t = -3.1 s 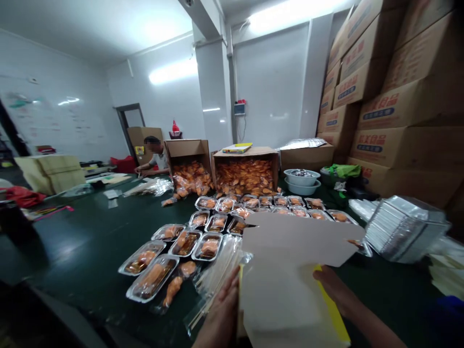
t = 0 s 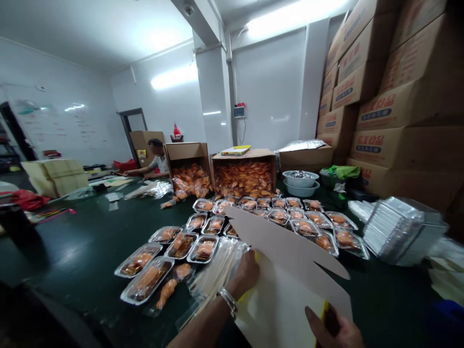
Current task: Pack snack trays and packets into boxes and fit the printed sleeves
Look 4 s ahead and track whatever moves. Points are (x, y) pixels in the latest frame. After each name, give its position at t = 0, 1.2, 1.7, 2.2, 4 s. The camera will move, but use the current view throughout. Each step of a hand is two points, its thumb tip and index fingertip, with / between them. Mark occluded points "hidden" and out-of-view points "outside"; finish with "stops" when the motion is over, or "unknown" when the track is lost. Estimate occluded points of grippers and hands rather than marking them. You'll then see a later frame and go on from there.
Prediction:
yellow printed cardboard box: hidden (323, 305) (308, 286) (314, 301) (317, 306)
clear packet of wooden skewers: hidden hidden (212, 286) (308, 320) (305, 341)

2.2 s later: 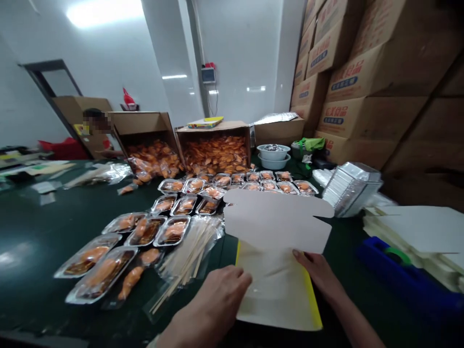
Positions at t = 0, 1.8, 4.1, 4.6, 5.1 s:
yellow printed cardboard box: (276, 266) (278, 269) (259, 263) stops
foil snack tray: (103, 274) (103, 274) (104, 290) (261, 276) (254, 269)
small orange snack packet: (150, 256) (138, 266) (239, 305) stops
clear packet of wooden skewers: (272, 277) (269, 293) (266, 280) hidden hidden
left hand: (233, 295)/(241, 305) (129, 272)/(137, 268) (109, 305)/(105, 272) (251, 303)/(270, 262) (211, 245)/(211, 246)

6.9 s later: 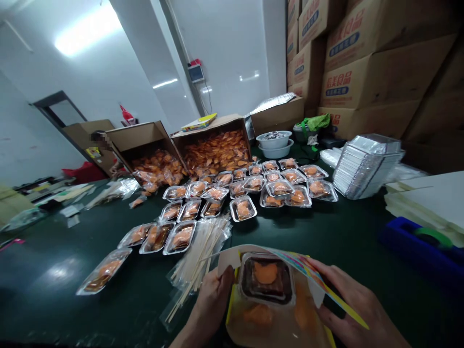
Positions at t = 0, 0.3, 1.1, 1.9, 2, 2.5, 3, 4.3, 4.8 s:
yellow printed cardboard box: (276, 304) (282, 308) (284, 313) (285, 307) (285, 307) (278, 309) (283, 310) (264, 296) (261, 266)
long orange snack packet: (304, 311) (306, 315) (311, 320) (313, 316) (314, 317) (305, 320) hidden hidden hidden
small orange snack packet: (259, 315) (261, 317) (264, 330) (266, 326) (268, 328) (261, 331) hidden hidden hidden
left hand: (234, 266)/(235, 291) (233, 271)/(237, 281) (231, 260)/(233, 264) (238, 279)/(233, 273) (235, 278)/(231, 275) (234, 261)/(234, 261) (245, 298)/(243, 289) (235, 292)/(239, 262) (236, 295)/(236, 268)
right hand: (313, 302)/(307, 263) (316, 296)/(307, 263) (326, 304)/(309, 267) (327, 296)/(314, 266) (325, 293)/(309, 263) (320, 298)/(307, 267) (323, 318)/(312, 278) unknown

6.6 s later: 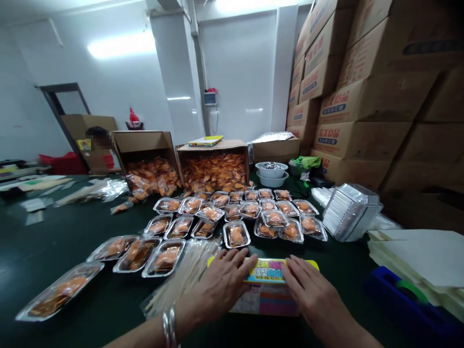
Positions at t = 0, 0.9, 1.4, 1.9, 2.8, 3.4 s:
yellow printed cardboard box: (265, 285) (256, 290) (256, 292) (250, 289) (271, 287) (273, 284)
left hand: (245, 287)/(258, 261) (216, 263)/(225, 260) (215, 281)/(217, 280) unknown
right hand: (293, 281)/(277, 264) (267, 283)/(257, 258) (262, 287)/(258, 258) (266, 287)/(256, 260) (321, 277)/(297, 266) (312, 266)/(307, 268)

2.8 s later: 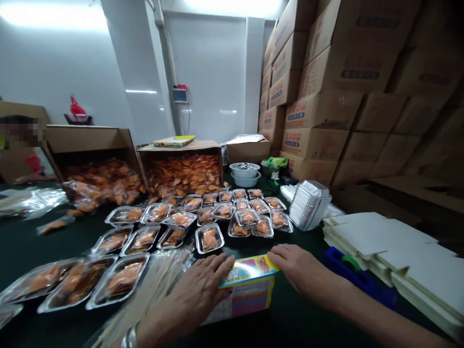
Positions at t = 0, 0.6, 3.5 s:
left hand: (224, 291)/(234, 263) (226, 285)/(234, 260) (222, 285)/(236, 274)
right hand: (286, 268)/(267, 262) (279, 259)/(275, 262) (364, 310)/(360, 311)

